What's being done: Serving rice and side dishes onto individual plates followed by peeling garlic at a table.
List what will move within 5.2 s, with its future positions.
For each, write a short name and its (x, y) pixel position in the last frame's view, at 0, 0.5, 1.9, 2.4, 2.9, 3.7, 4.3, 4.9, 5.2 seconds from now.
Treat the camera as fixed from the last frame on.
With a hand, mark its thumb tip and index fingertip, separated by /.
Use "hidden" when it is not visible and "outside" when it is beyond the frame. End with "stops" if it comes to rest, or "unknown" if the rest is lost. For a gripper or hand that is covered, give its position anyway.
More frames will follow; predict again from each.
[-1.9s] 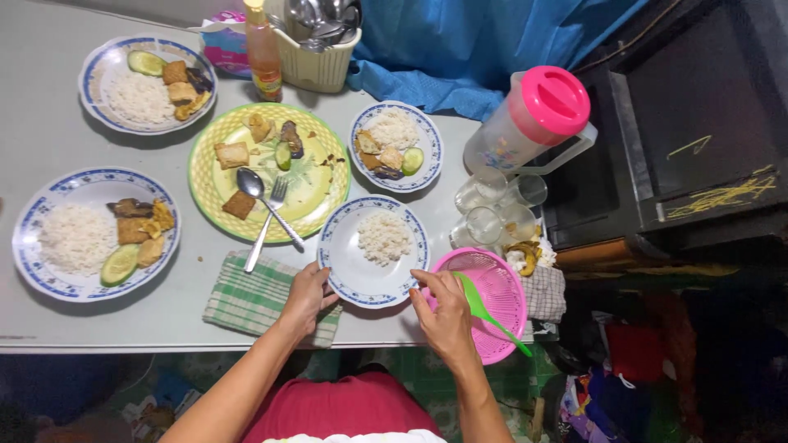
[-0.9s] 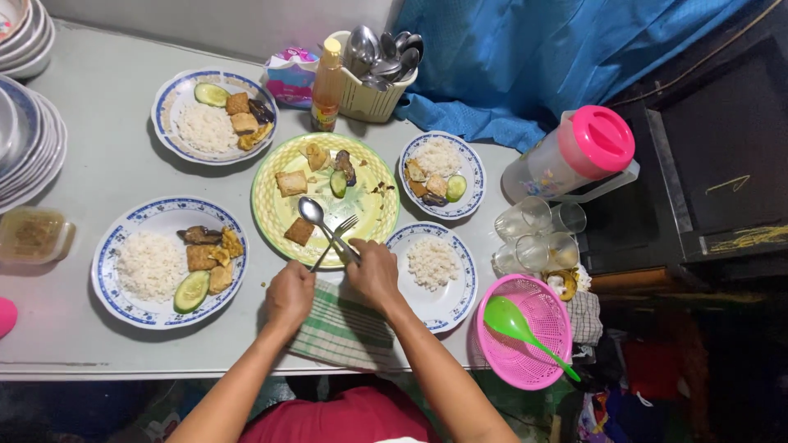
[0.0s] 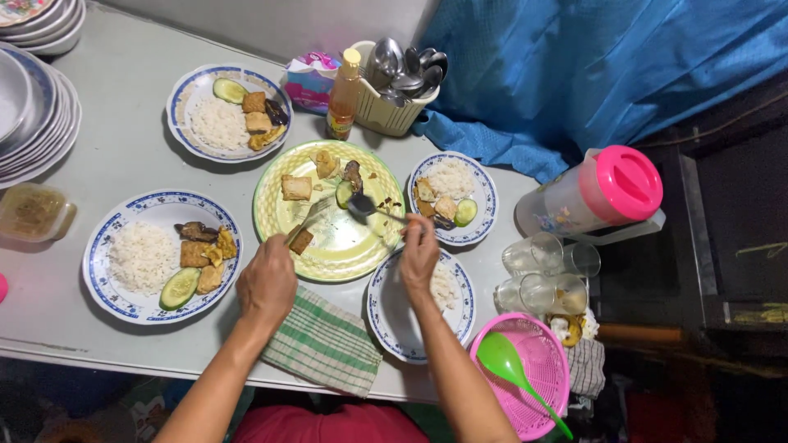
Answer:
metal fork: (303, 224) (321, 198) (353, 269) (354, 273) (276, 222) (317, 251) (362, 307) (279, 254) (247, 243)
metal spoon: (379, 212) (392, 204) (424, 304) (423, 296) (368, 240) (404, 280) (432, 325) (371, 282) (337, 264)
dark fried eggplant piece: (353, 175) (353, 175) (392, 273) (395, 282) stops
small cucumber slice: (345, 194) (345, 194) (345, 194) (345, 194) (345, 194) (368, 259) (399, 316) stops
left hand: (286, 256)/(290, 246) (305, 219)/(312, 209) (319, 283)/(337, 273) (320, 290)/(332, 279) (255, 243)/(265, 230) (284, 265)/(300, 259) (328, 311)/(328, 315) (248, 270)/(263, 261) (220, 263)/(232, 252)
right hand: (414, 225)/(407, 217) (419, 209)/(413, 204) (458, 330)/(455, 324) (439, 331)/(435, 316) (397, 250)/(390, 244) (442, 296)/(433, 289) (463, 333)/(453, 328) (413, 288)/(402, 284) (369, 258)/(363, 261)

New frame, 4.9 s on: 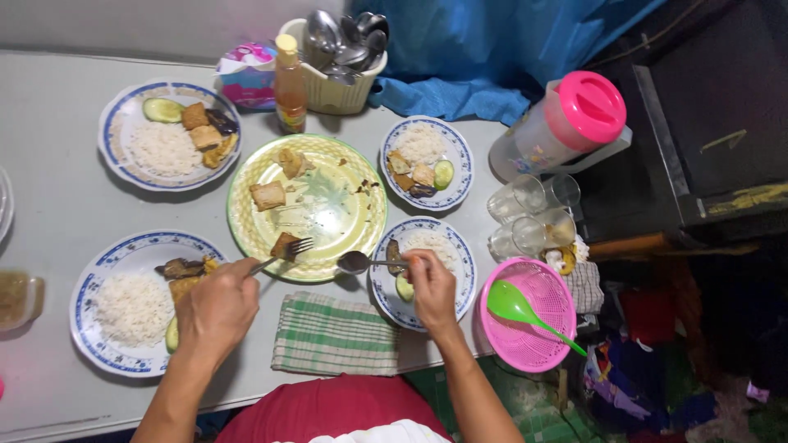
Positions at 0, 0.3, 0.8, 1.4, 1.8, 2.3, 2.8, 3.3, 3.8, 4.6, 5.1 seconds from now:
metal fork: (276, 258) (243, 256) (263, 254) (360, 287) (369, 291) (284, 258) (244, 180) (256, 180) (305, 230) (396, 296) (374, 292)
metal spoon: (373, 262) (334, 253) (339, 247) (417, 308) (424, 316) (412, 264) (359, 191) (322, 181) (392, 240) (455, 312) (465, 306)
brown fried tempeh square: (286, 246) (286, 246) (299, 244) (382, 287) (390, 284) stops
yellow omelette piece: (292, 162) (292, 162) (292, 162) (292, 162) (292, 162) (292, 162) (292, 162) (292, 169) (352, 218) (432, 298) (421, 301)
left hand: (249, 281)/(260, 269) (217, 282)/(225, 267) (228, 278)/(241, 265) (333, 299)/(343, 290) (348, 306)/(352, 295) (256, 288)/(262, 273) (226, 203)/(232, 198) (239, 202)/(246, 195) (274, 253)/(283, 240) (377, 311)/(379, 304) (353, 306)/(360, 296)
right hand: (414, 258)/(403, 256) (365, 240)/(358, 244) (383, 250)/(375, 247) (463, 318)/(453, 315) (473, 317)/(462, 319) (457, 274)/(447, 267) (389, 201)/(381, 194) (352, 192)/(342, 184) (429, 254)/(420, 244) (483, 322)/(474, 314) (490, 321)/(479, 313)

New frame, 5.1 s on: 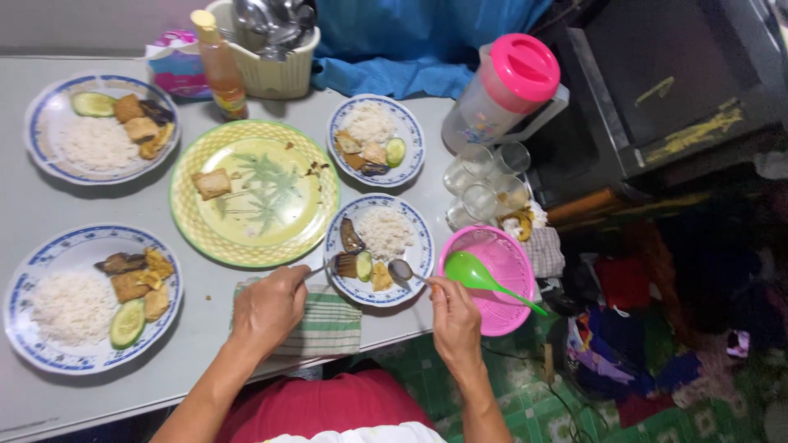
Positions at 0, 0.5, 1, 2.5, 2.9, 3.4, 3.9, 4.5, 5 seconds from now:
metal fork: (323, 269) (172, 210) (167, 199) (321, 262) (365, 268) (311, 256) (191, 192) (209, 194) (204, 198)
metal spoon: (412, 274) (293, 224) (255, 194) (407, 274) (430, 280) (412, 261) (275, 182) (277, 191) (265, 192)
pale fried tofu piece: (212, 183) (212, 183) (216, 184) (378, 260) (403, 267) stops
left hand: (300, 285)/(309, 275) (149, 237)/(156, 221) (145, 222)/(154, 209) (286, 277)/(302, 266) (346, 284)/(353, 274) (288, 278)/(301, 259) (169, 214)/(178, 199) (175, 216)/(189, 205) (178, 222)/(189, 209)
right hand: (439, 287)/(428, 280) (332, 224)/(323, 221) (286, 195)/(278, 194) (448, 281)/(439, 277) (450, 299)/(443, 290) (439, 279)/(431, 269) (305, 192)/(299, 182) (318, 207)/(311, 199) (292, 207)/(284, 197)

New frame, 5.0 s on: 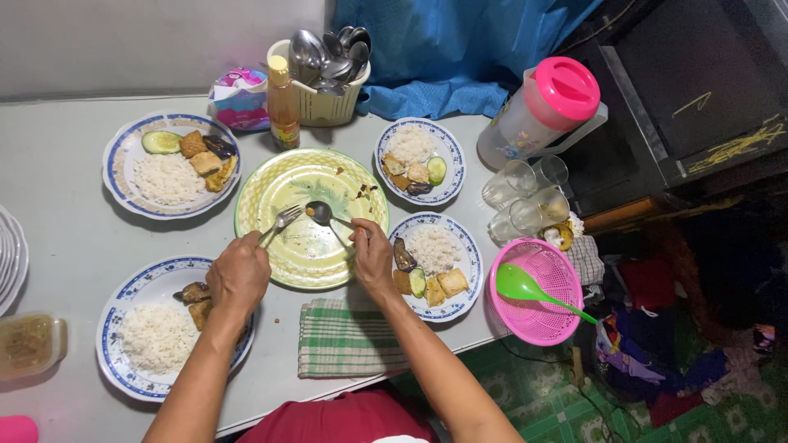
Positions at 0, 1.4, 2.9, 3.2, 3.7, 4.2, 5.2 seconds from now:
metal fork: (276, 226) (403, 278) (406, 254) (403, 262) (326, 278) (320, 269) (335, 277)
metal spoon: (334, 219) (476, 279) (488, 226) (487, 240) (360, 265) (343, 259) (366, 263)
left hand: (257, 251)/(262, 237) (371, 299)/(375, 285) (375, 291)/(376, 279) (385, 299)/(381, 285) (327, 312)/(316, 306) (317, 304)/(314, 295) (476, 301)/(473, 272)
right hand: (359, 231)/(351, 222) (500, 295)/(491, 286) (524, 244)/(516, 233) (477, 283)/(473, 263) (367, 310)/(362, 293) (344, 300)/(347, 284) (568, 326)/(605, 329)

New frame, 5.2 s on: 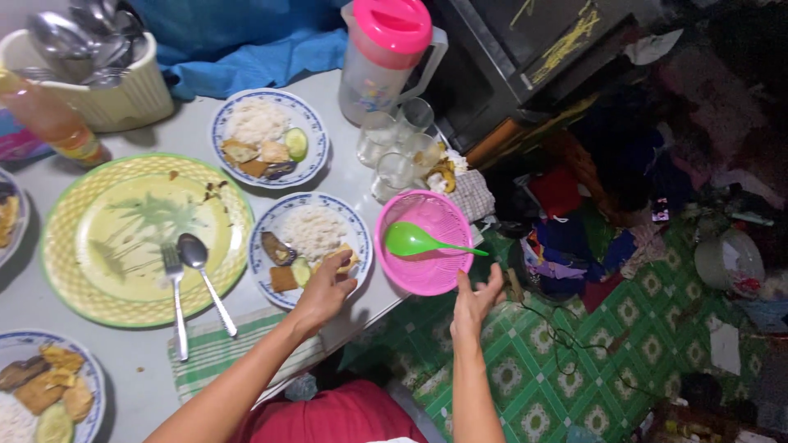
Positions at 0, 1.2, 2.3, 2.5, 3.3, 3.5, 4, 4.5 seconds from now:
green plastic rice ladle: (424, 241) (154, 233) (142, 223) stops
pink plastic colander: (425, 242) (125, 220) (112, 210) stops
metal fork: (177, 300) (177, 300) (177, 300) (177, 300) (177, 300) (158, 300) (210, 286) (361, 248)
left hand: (357, 281)/(351, 251) (79, 282)/(44, 264) (262, 262)/(256, 239) (332, 254)/(336, 237) (179, 327)/(154, 315) (160, 332)/(142, 325) (193, 333)/(203, 333) (338, 289)/(342, 287)
right hand: (462, 274)/(496, 265) (209, 231)/(212, 214) (350, 240)/(353, 223) (399, 241)/(399, 225) (364, 238)/(355, 224) (321, 264)/(310, 252) (371, 247)/(368, 230) (403, 219)/(409, 202)

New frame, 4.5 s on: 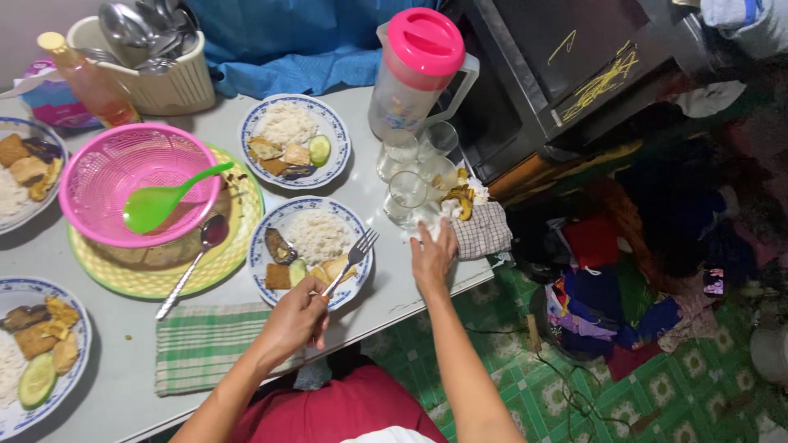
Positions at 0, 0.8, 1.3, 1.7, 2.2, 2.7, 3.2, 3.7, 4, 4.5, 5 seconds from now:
metal fork: (348, 265) (392, 264) (364, 270) (359, 273) (366, 271) (363, 271) (359, 274) (327, 281) (307, 298) (328, 287) (377, 284)
crumpled white tissue: (425, 229) (435, 255) (408, 246) (429, 242) (447, 239) (421, 255) (420, 248) (364, 258) hidden hidden hidden
crumpled white tissue: (443, 251) (449, 266) (454, 251) (458, 240) (463, 227) (451, 235) (440, 230) stops
left hand: (325, 301)/(331, 300) (362, 296)/(368, 293) (337, 303)/(341, 299) (332, 304)/(338, 301) (337, 300)/(342, 297) (335, 302)/(340, 298) (333, 307)/(340, 304) (307, 311)/(314, 304) (296, 314)/(305, 309) (307, 318)/(314, 314) (346, 311)/(357, 306)
right hand: (413, 241)/(422, 226) (449, 266)/(447, 256) (405, 260)/(407, 231) (419, 254)/(419, 240) (467, 230)/(469, 218) (461, 243)/(456, 226) (428, 263)/(428, 243) (379, 262)/(379, 257) (320, 279)/(318, 277) (368, 247)/(368, 243) (402, 263)/(398, 255)

